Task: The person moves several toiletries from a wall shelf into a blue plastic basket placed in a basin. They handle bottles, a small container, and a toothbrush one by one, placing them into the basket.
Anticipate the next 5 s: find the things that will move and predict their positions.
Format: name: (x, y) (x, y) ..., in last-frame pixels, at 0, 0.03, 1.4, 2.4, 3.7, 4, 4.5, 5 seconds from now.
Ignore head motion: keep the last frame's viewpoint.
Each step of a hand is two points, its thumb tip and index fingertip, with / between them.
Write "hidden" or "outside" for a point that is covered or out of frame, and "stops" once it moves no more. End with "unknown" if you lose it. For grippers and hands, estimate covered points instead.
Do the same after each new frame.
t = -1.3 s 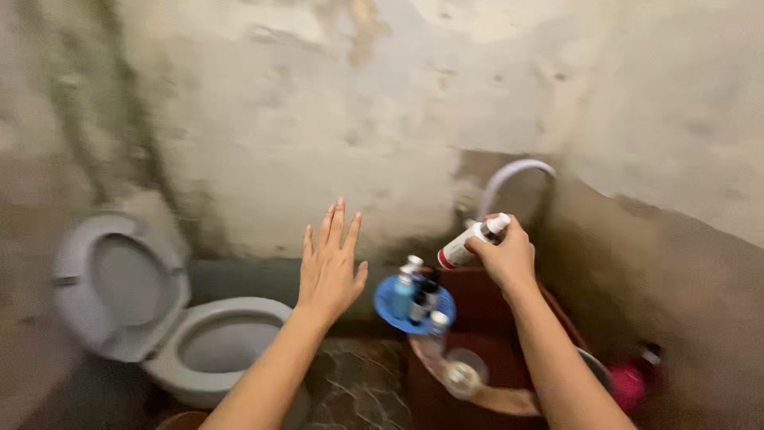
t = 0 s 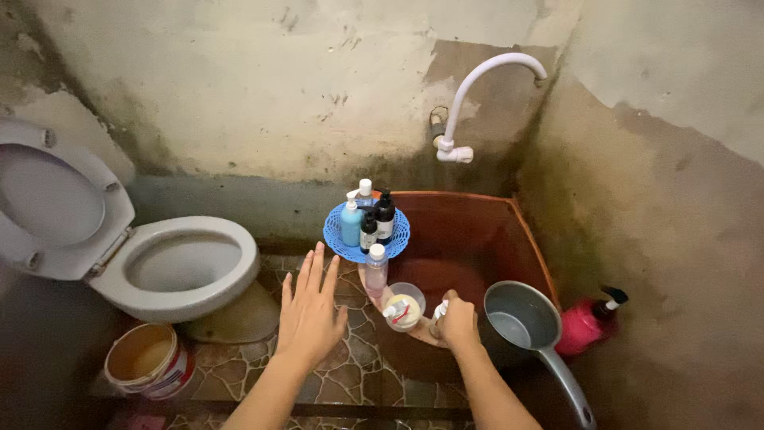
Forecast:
white toothbrush: hidden hidden hidden hidden outside (222, 164) (366, 196) (364, 230)

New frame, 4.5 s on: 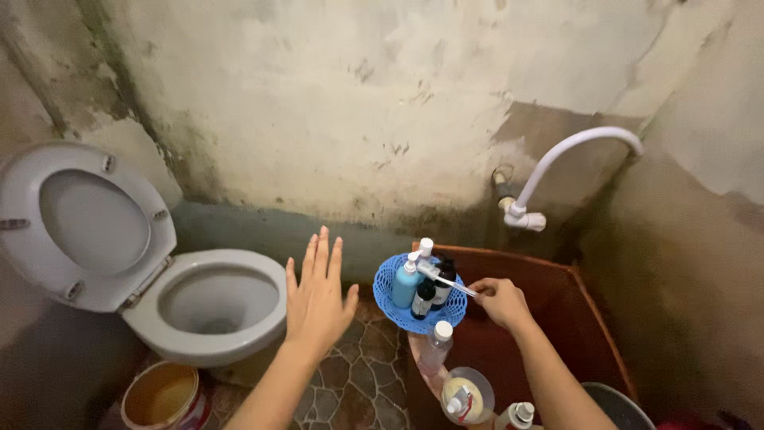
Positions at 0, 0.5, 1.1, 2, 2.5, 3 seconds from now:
white toothbrush: (450, 282) (427, 304) (427, 301) hidden hidden hidden
left hand: (353, 289)/(334, 239) (359, 265)/(342, 230) (372, 267)/(359, 234) outside unknown
right hand: (477, 299)/(474, 289) (451, 317)/(449, 309) (452, 311)/(447, 299) (273, 173)/(293, 86) unknown

